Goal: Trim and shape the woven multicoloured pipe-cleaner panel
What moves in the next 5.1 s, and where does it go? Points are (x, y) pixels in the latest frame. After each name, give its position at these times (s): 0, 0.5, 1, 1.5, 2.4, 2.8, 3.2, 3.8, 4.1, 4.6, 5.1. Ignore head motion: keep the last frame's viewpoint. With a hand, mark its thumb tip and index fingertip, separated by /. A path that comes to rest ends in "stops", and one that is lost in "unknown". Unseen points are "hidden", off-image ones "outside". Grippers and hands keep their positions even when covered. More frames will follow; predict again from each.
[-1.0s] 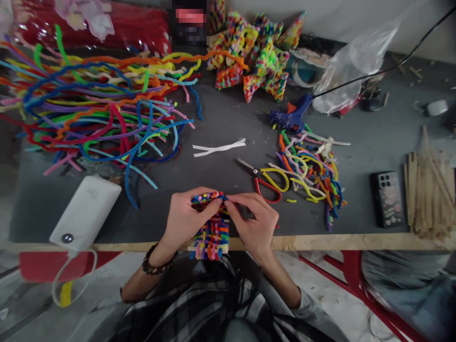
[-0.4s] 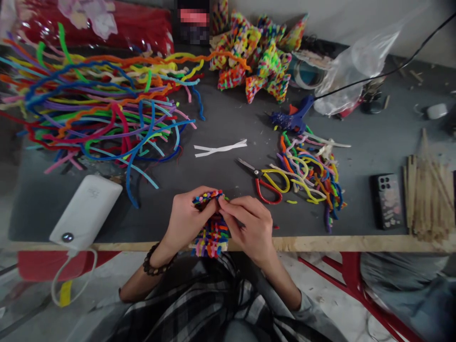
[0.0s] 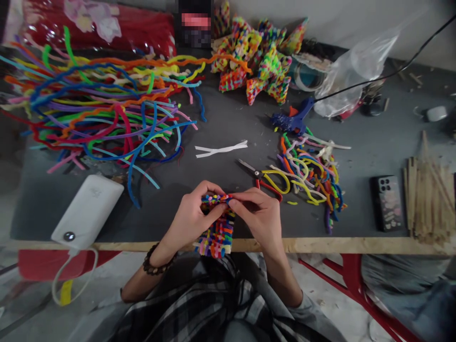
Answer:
woven multicoloured pipe-cleaner panel: (216, 228) (217, 228) (216, 228) (214, 220) (215, 224) (215, 226) (216, 226) (216, 228) (220, 231) (215, 217) (215, 219)
left hand: (224, 202)/(222, 195) (223, 206)/(224, 195) (223, 207)/(225, 193) (222, 198)/(217, 185) (219, 198)/(224, 196) (223, 201)/(221, 200) (223, 201)/(223, 202) (223, 200)/(221, 203) (225, 202)/(220, 208) (219, 192)/(216, 191) (219, 194)/(218, 198)

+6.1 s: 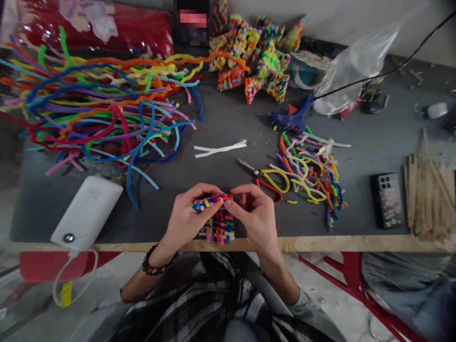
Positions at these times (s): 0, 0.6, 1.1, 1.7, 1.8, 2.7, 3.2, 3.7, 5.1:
left hand: (219, 200)/(221, 196) (221, 199)/(222, 197) (214, 201)/(219, 198) (219, 202)/(217, 202) (219, 198)/(213, 203) (220, 194)/(217, 191) (218, 196)/(217, 199) (217, 200)/(224, 197) (221, 203)/(227, 198)
right hand: (226, 200)/(231, 195) (230, 200)/(228, 197) (226, 206)/(219, 202) (225, 202)/(225, 197) (226, 201)/(225, 197) (231, 197)/(229, 193) (230, 200)/(226, 200) (235, 199)/(222, 204) (229, 201)/(229, 199)

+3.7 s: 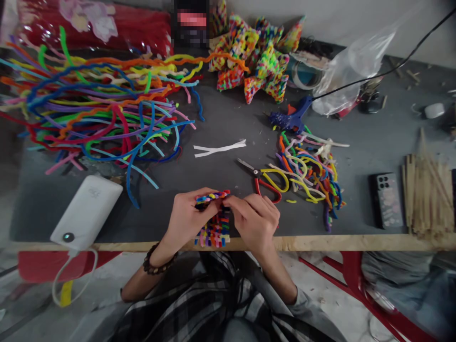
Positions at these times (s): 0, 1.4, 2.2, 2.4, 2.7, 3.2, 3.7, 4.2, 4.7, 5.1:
left hand: (217, 200)/(224, 197) (220, 202)/(227, 197) (215, 193)/(215, 192) (216, 195)/(219, 194) (217, 195)/(220, 194) (217, 195)/(220, 193) (219, 197)/(222, 195) (221, 203)/(224, 199) (221, 200)/(223, 191) (217, 194)/(214, 191)
right hand: (235, 199)/(222, 203) (229, 200)/(229, 198) (232, 201)/(230, 195) (229, 202)/(226, 197) stops

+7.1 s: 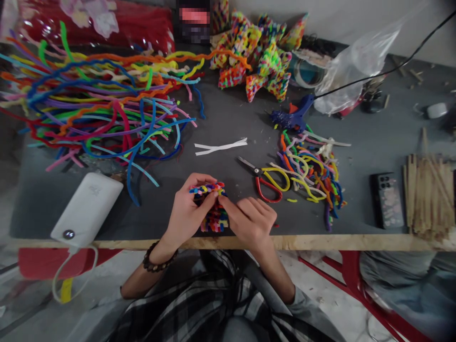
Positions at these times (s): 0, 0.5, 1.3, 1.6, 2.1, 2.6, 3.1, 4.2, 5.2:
left hand: (216, 190)/(215, 184) (214, 188)/(214, 177) (216, 189)/(210, 173) (214, 189)/(210, 173) (215, 189)/(210, 172) (218, 192)/(209, 171) (219, 193)/(209, 170) (215, 194)/(206, 168) (221, 201)/(205, 168)
right hand: (229, 203)/(216, 201) (227, 200)/(220, 195) (230, 201)/(221, 196) (227, 200)/(219, 193) (226, 199)/(218, 193) (234, 195)/(229, 192) (230, 196)/(225, 193) (227, 198)/(220, 194) (229, 199)/(226, 197)

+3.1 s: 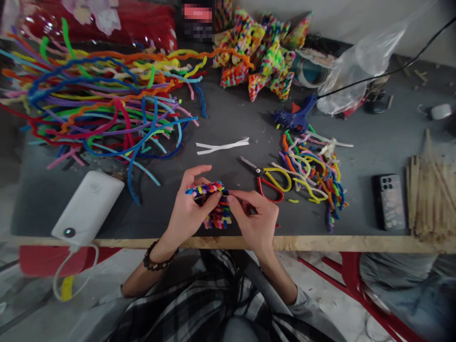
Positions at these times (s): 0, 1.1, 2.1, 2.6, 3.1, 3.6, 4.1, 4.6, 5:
left hand: (221, 192)/(211, 169) (216, 194)/(208, 168) (223, 201)/(207, 167) (225, 202)/(208, 170) (222, 193)/(214, 180) (219, 193)/(214, 179) (216, 192)/(216, 183) (219, 193)/(218, 179) (220, 196)/(219, 177)

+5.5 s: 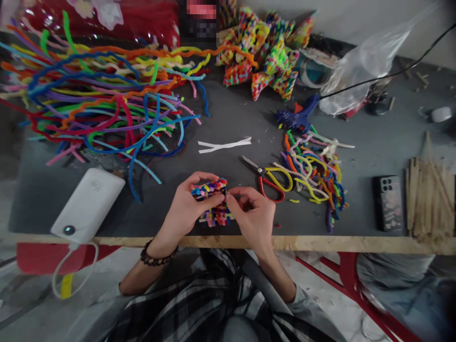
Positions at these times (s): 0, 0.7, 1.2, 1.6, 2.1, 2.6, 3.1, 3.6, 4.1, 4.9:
woven multicoloured pipe-cleaner panel: (214, 201) (214, 201) (211, 198) (212, 197) (216, 204) (222, 202) (219, 198) (216, 193) (217, 192) (213, 192)
left hand: (225, 196)/(217, 180) (228, 199)/(218, 173) (221, 194)/(210, 168) (220, 195)/(211, 166) (223, 203)/(219, 173) (223, 209)/(220, 172) (223, 194)/(216, 167) (222, 188)/(216, 178) (223, 192)/(223, 183) (227, 195)/(219, 182)
right hand: (230, 195)/(229, 195) (231, 195)/(229, 195) (229, 199)/(224, 195) (224, 206)/(217, 199) (227, 198)/(228, 198) (231, 201)/(230, 196) (231, 191)/(230, 191) (232, 193)/(230, 192) (229, 197)/(225, 198) (228, 207)/(223, 198)

